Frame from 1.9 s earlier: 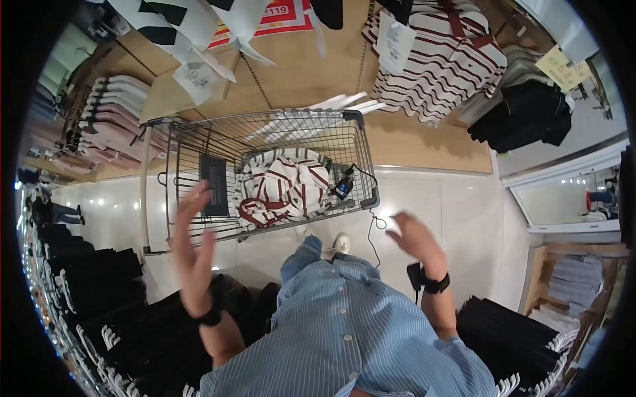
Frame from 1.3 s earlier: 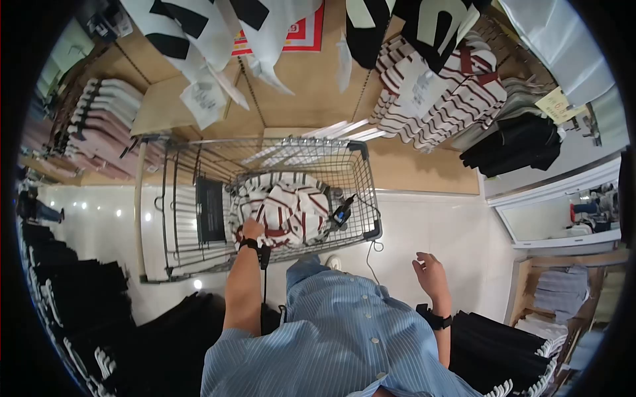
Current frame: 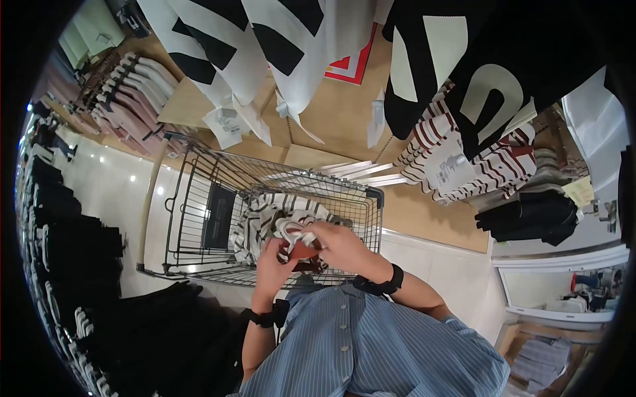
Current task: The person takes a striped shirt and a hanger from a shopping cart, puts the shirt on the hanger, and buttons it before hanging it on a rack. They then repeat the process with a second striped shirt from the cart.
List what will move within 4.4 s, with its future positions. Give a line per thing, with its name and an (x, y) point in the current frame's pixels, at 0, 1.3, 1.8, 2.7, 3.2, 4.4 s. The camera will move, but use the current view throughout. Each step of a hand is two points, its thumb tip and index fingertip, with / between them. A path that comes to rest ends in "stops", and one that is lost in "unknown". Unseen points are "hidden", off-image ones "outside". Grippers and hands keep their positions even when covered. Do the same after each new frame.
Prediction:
red and white striped polo shirt: (300, 248) (284, 250) (288, 253) (317, 243) (306, 243) (285, 222)
white clothes hanger: hidden (300, 164) (296, 178) (335, 211) (313, 200) (358, 241)
left hand: (294, 256)/(287, 247) (261, 272)/(258, 261) (268, 257)/(264, 244) (307, 236)/(307, 220) (274, 248)/(270, 234) (267, 210)/(255, 196)
right hand: (319, 249)/(304, 231) (300, 155)/(303, 155) (311, 203)/(310, 198) (351, 246)/(357, 222) (343, 232)/(342, 205) (375, 251)/(376, 237)

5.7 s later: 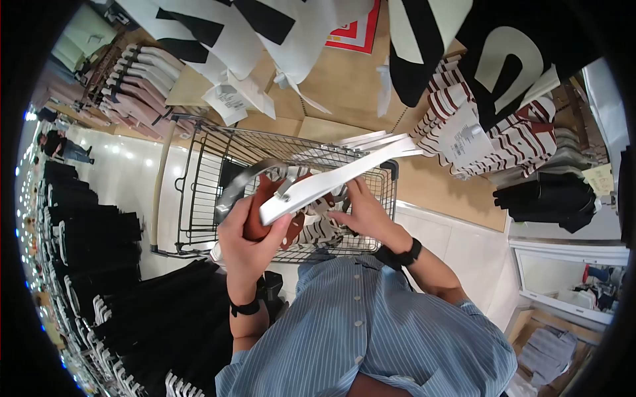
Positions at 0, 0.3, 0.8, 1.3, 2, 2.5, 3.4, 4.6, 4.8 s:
red and white striped polo shirt: (298, 216) (290, 222) (310, 208) (308, 211) (283, 216) (327, 230) (318, 225) (315, 210) (315, 209)
white clothes hanger: (303, 193) (267, 203) (284, 192) (295, 229) (313, 171) (337, 182) (331, 194) hidden hidden
left hand: (287, 218)/(262, 197) (236, 228)/(222, 218) (265, 215)/(249, 206) (277, 247)/(260, 215) (311, 241)/(295, 220) (299, 239)/(303, 241) (314, 224)/(316, 213) (319, 235)/(323, 226) (318, 234)/(321, 226)
right hand: (332, 203)/(337, 188) (359, 176)/(360, 168) (365, 221)/(361, 204) (374, 219)/(365, 203) (351, 224)/(352, 201) (353, 205)/(357, 205) (332, 235)/(333, 226) (330, 227)/(330, 220) (330, 226)/(330, 220)

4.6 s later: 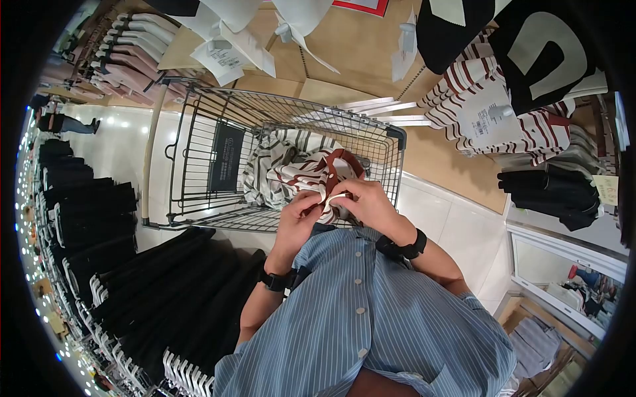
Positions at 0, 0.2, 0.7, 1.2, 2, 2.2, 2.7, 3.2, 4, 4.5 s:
left hand: (321, 208)/(325, 199) (320, 207)/(324, 198) (324, 203)/(326, 199) (326, 202)/(328, 196) (315, 206)/(314, 203) (313, 212)/(315, 212) (324, 191)/(320, 193) (322, 192)/(323, 183) (330, 198)/(333, 189) (328, 198)/(330, 192)
right hand: (334, 200)/(334, 193) (335, 200)/(335, 192) (340, 196)/(339, 189) (340, 196)/(341, 188) (351, 198)/(353, 189) (340, 218)/(339, 211) (335, 226)/(334, 221) (340, 217)/(339, 210) (342, 198)/(347, 191) (340, 198)/(344, 191)

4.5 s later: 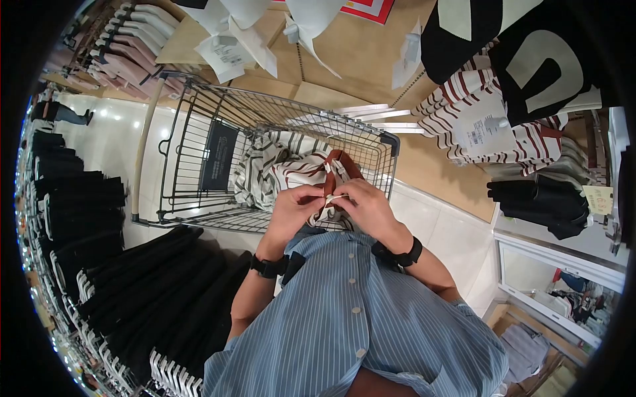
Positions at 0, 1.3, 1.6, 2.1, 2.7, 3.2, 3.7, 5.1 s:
red and white striped polo shirt: (318, 177) (326, 184) (334, 194) (339, 198) (335, 185) (336, 185) (332, 189) (321, 225)
left hand: (323, 201)/(325, 194) (316, 210)/(320, 202) (320, 190)/(324, 179) (327, 201)/(322, 196) (341, 205)/(341, 201) (343, 209)/(343, 205) (341, 212)/(344, 208) (352, 265)/(353, 259)
right hand: (336, 201)/(340, 194) (347, 217)/(348, 211) (347, 230)/(346, 222) (368, 221)/(362, 214) (354, 214)/(357, 205) (353, 214)/(358, 203) (350, 214)/(351, 203) (299, 222)/(293, 214)

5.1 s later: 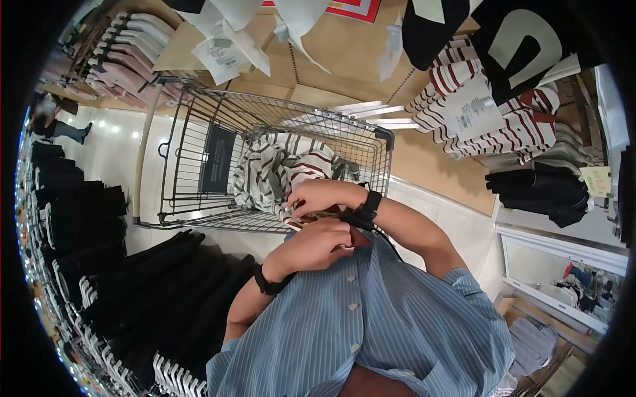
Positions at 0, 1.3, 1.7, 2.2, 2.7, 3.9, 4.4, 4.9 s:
red and white striped polo shirt: (318, 216) (301, 167) (368, 157) (500, 243) (526, 250) (486, 109) (492, 111) (483, 137)
white clothes hanger: hidden (339, 145) (620, 246) hidden hidden (555, 106) (552, 105) (550, 102)
left hand: (349, 253)/(350, 247) (187, 177)/(175, 148) (209, 193)/(200, 160) (348, 189)/(356, 174) (365, 201)/(367, 200) (321, 231)/(323, 231) (325, 235)/(325, 235) (302, 214)/(297, 213)
right hand: (297, 215)/(290, 208) (401, 181)/(418, 131) (578, 220)/(595, 206) unknown

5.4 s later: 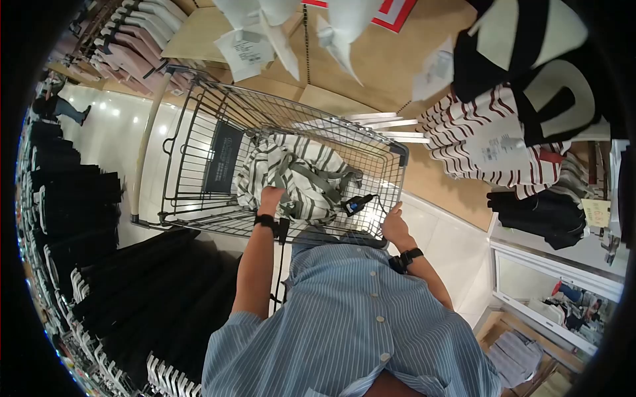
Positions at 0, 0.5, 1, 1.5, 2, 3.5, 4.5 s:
green and white striped polo shirt: (298, 184) (297, 179) (290, 183) (259, 205) (315, 191) (296, 187) (318, 199)
white clothes hanger: hidden hidden hidden hidden hidden (350, 100) (324, 198)
left hand: (284, 188)/(280, 191) (300, 198)/(291, 194) (290, 176)/(288, 173) (326, 261)/(344, 248) (288, 210)/(293, 185) (284, 194)/(280, 188) (308, 190)/(303, 179)
right hand: (386, 223)/(403, 203) (380, 223)/(404, 203) (373, 225)/(404, 203) (374, 229)/(390, 198) (368, 194)/(367, 178) (351, 98)/(355, 94) (332, 245)/(345, 203)

